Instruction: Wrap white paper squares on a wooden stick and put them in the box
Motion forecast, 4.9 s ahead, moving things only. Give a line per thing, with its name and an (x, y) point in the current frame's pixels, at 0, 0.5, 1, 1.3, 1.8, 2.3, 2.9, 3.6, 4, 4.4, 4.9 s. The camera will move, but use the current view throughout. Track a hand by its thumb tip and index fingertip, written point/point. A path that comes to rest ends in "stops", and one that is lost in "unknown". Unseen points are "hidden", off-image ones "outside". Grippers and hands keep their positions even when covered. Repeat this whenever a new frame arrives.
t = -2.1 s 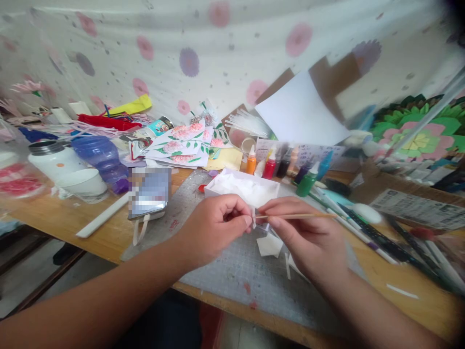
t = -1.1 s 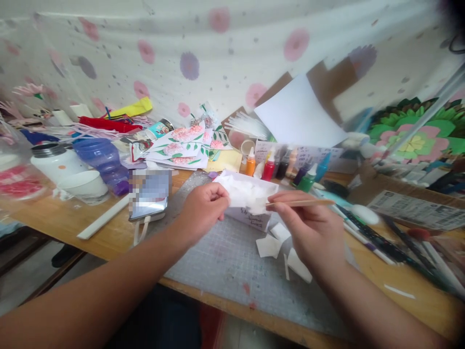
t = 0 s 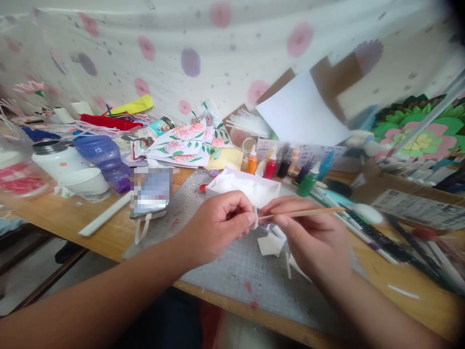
white paper square: (255, 219) (254, 220) (255, 222) (255, 223) (255, 223) (254, 223) (253, 222) (249, 213) (255, 210) stops
left hand: (255, 216)/(252, 225) (255, 218)/(252, 228) (255, 219)/(252, 229) (255, 220)/(252, 229) (255, 221)/(252, 231) (255, 218)/(252, 231) (249, 227)/(249, 229) (239, 207)/(238, 209) (235, 191)/(235, 181) (258, 216)/(252, 219) (252, 211)/(248, 215)
right hand: (275, 218)/(271, 217) (275, 217)/(271, 218) (276, 218)/(272, 219) (275, 218)/(271, 219) (274, 220)/(271, 219) (271, 220)/(265, 222) (270, 221)/(263, 223) (273, 215)/(267, 217) (277, 207)/(272, 212) (273, 214)/(267, 215) (274, 213)/(268, 214)

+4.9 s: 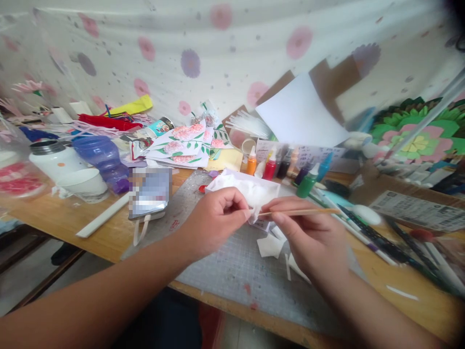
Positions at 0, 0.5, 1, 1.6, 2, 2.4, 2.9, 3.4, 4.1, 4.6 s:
thin wooden stick: (299, 212) (301, 211) (304, 220) (304, 225) (305, 225) (305, 225) (307, 224) (307, 222) (307, 214) (306, 223)
left hand: (252, 212)/(248, 217) (241, 194)/(239, 174) (255, 216)/(251, 218) (255, 219)/(253, 225) (255, 221)/(253, 227) (256, 222)/(256, 227) (248, 204)/(239, 212) (249, 212)/(245, 218) (262, 218)/(258, 221) (256, 214)/(252, 223)
right hand: (274, 215)/(268, 216) (276, 213)/(271, 215) (275, 222)/(273, 220) (275, 228)/(273, 223) (276, 227)/(275, 220) (275, 226)/(272, 222) (275, 224)/(268, 219) (275, 217)/(269, 215) (279, 215)/(275, 213) (276, 224)/(275, 218)

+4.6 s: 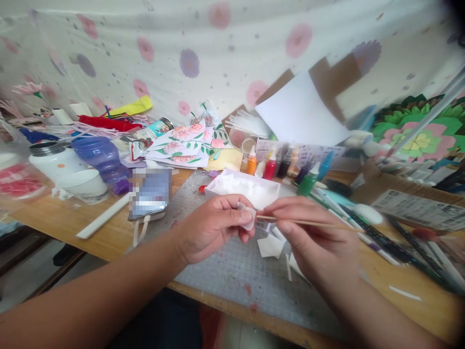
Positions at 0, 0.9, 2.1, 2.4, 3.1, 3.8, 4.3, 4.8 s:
thin wooden stick: (307, 223) (306, 224) (307, 225) (306, 224) (295, 216) (312, 187) (307, 189) (305, 193)
white paper square: (247, 216) (248, 218) (248, 219) (248, 219) (259, 213) hidden hidden hidden
left hand: (256, 214)/(252, 223) (257, 219)/(253, 227) (258, 221)/(255, 227) (260, 221)/(255, 228) (260, 211)/(255, 221) (235, 214)/(235, 210) (242, 226)/(239, 217) (232, 195)/(234, 199)
right hand: (276, 224)/(275, 218) (274, 225)/(271, 221) (274, 226)/(270, 222) (274, 224)/(268, 222) (271, 214)/(265, 214) (293, 184)/(288, 187) (292, 187)/(288, 191) (290, 189)/(285, 191)

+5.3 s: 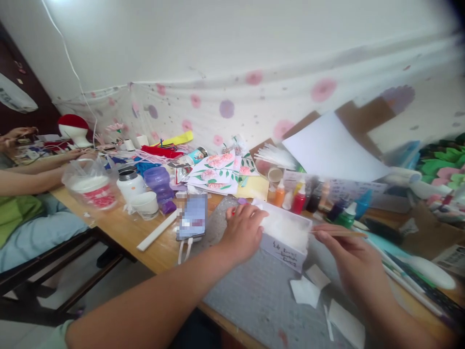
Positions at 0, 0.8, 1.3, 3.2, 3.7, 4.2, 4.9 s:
thin wooden stick: (338, 234) (337, 263) (332, 250) hidden hidden hidden (322, 261)
white paper square: (317, 277) (316, 276) (314, 268) (263, 245) (266, 249) (268, 254) (271, 256)
left hand: (259, 228)/(267, 219) (271, 233)/(275, 234) (287, 254)/(291, 259) (278, 259)/(273, 258) unknown
right hand: (317, 232)/(316, 235) (332, 280)/(335, 286) (323, 266)/(323, 270) unknown

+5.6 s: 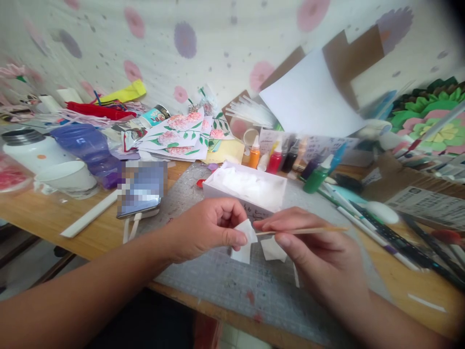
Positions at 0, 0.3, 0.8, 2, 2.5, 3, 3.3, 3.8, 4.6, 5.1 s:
thin wooden stick: (302, 231) (304, 234) (307, 231) (305, 231) (307, 229) (305, 230) (308, 227) (306, 229) (310, 212) (321, 190)
white paper square: (246, 233) (250, 238) (251, 243) (249, 232) (258, 227) (258, 223) (258, 223) (259, 224) (257, 220) (248, 209)
left hand: (251, 243)/(243, 233) (256, 248)/(246, 235) (255, 255)/(247, 241) (256, 240)/(244, 231) (254, 227)/(254, 236) (259, 231)/(253, 240) (260, 229)/(255, 241) (261, 230)/(256, 241) (255, 225)/(253, 233) (247, 214)/(240, 222)
right hand: (277, 236)/(271, 236) (275, 237)/(270, 236) (283, 238)/(282, 236) (279, 236)/(273, 241) (280, 232)/(274, 234) (279, 232)/(272, 232) (282, 232)/(280, 235) (281, 231)/(275, 234) (287, 213)/(286, 213) (297, 190)/(294, 188)

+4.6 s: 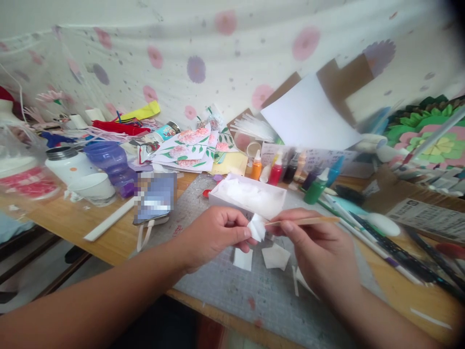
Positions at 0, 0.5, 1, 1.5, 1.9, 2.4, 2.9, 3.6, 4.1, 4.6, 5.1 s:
thin wooden stick: (302, 221) (315, 202) (299, 225) (318, 204) (300, 234) (304, 227) (302, 223) (309, 230) (311, 237) stops
white paper square: (256, 228) (249, 217) (259, 223) (255, 220) (257, 234) (251, 232) (253, 237) (249, 236) (247, 237) (249, 242) (250, 243)
left hand: (255, 232)/(253, 239) (248, 222)/(242, 229) (260, 227)/(253, 236) (255, 220)/(246, 232) (263, 227)/(255, 239) (255, 234)/(239, 234) (248, 216)/(254, 226) (264, 234)/(259, 246) (265, 232)/(261, 246) (263, 241)/(262, 255) (264, 243)/(262, 256)
right hand: (283, 222)/(281, 221) (293, 201)/(291, 199) (279, 224)/(272, 221) (295, 202)/(290, 200) (277, 236)/(271, 234) (282, 230)/(278, 229) (285, 227)/(285, 226) (290, 236)/(290, 231) (288, 241)/(286, 237) stops

